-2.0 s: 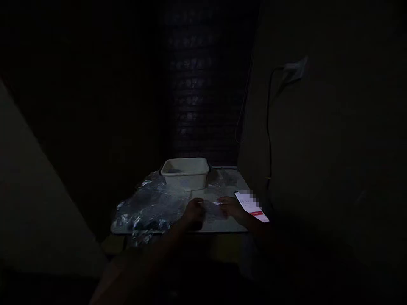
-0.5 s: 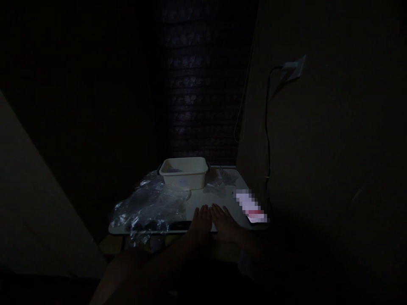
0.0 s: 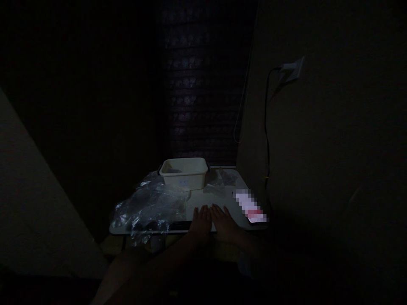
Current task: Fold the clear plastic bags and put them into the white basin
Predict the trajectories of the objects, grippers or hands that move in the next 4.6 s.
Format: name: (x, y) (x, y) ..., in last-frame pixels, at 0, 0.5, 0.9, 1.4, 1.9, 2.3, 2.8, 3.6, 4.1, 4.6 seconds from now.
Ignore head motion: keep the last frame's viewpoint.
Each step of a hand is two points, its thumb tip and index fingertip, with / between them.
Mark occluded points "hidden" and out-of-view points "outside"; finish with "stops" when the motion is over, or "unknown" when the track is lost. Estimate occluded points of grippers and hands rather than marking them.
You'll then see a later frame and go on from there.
clear plastic bag: (212, 219) (212, 218) (212, 219) (211, 219) (211, 218) (209, 217) (208, 219) (209, 206) (206, 199) (206, 198)
left hand: (214, 234)/(211, 211) (212, 233)/(211, 212) (213, 233)/(211, 211) (214, 233)/(211, 212) (213, 232)/(211, 211) (211, 235)/(205, 210) (207, 235)/(206, 216) (204, 203)/(205, 202) (201, 193)/(201, 196) (202, 193)/(202, 197)
right hand: (213, 236)/(209, 210) (213, 236)/(209, 210) (212, 235)/(209, 210) (212, 236)/(210, 210) (213, 236)/(209, 210) (214, 238)/(210, 211) (214, 237)/(208, 218) (213, 206)/(212, 210) (209, 193)/(209, 196) (204, 190)/(206, 194)

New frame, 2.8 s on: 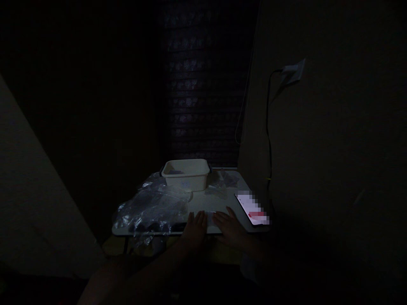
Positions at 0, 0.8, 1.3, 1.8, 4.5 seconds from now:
clear plastic bag: (211, 220) (211, 207) (208, 200) (208, 199) (197, 185)
left hand: (210, 236)/(208, 217) (206, 204)/(207, 203) (203, 194)/(203, 197) (204, 194)/(204, 198) (174, 193)/(175, 194)
right hand: (216, 239)/(210, 219) (215, 208)/(215, 211) (211, 194)/(212, 198) (206, 191)/(208, 195) (198, 177)/(197, 177)

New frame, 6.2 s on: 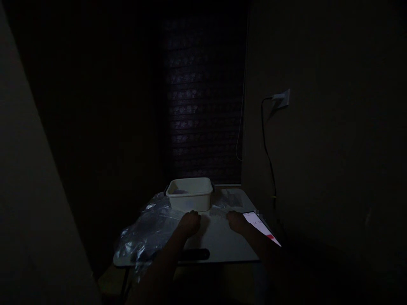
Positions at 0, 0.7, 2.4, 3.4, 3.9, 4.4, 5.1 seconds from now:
clear plastic bag: (218, 212) (214, 217) (226, 225) (223, 233) (220, 231) stops
left hand: (197, 224)/(198, 225) (215, 219)/(214, 212) (210, 227)/(212, 227) (214, 243)/(213, 241) (213, 243)/(204, 230) (225, 249)/(219, 243) (206, 231)/(203, 231)
right hand: (233, 223)/(230, 224) (217, 215)/(216, 216) (236, 212)/(232, 202) (234, 230)/(233, 231) (239, 226)/(235, 226) (237, 241)/(224, 236) (240, 245)/(228, 241)

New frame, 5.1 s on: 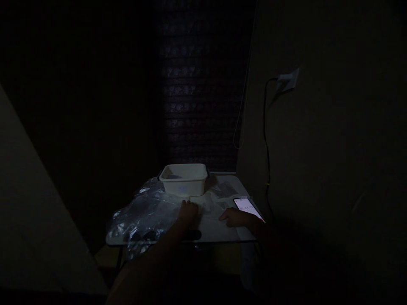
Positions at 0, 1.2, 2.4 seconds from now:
left hand: (198, 212)/(196, 212) (227, 251)/(224, 226) (218, 228)/(215, 215)
right hand: (230, 225)/(219, 221) (229, 213)/(224, 208) (229, 213)/(223, 210)

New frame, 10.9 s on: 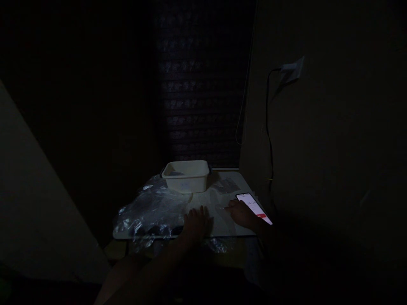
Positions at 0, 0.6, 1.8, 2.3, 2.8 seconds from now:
left hand: (209, 220)/(204, 209) (216, 227)/(215, 212) (211, 235)/(212, 213) (203, 241)/(213, 232) (205, 244)/(213, 232)
right hand: (233, 213)/(226, 213) (232, 214)/(224, 212) (225, 208)/(215, 205) (246, 236)/(230, 218) (233, 240)/(221, 218)

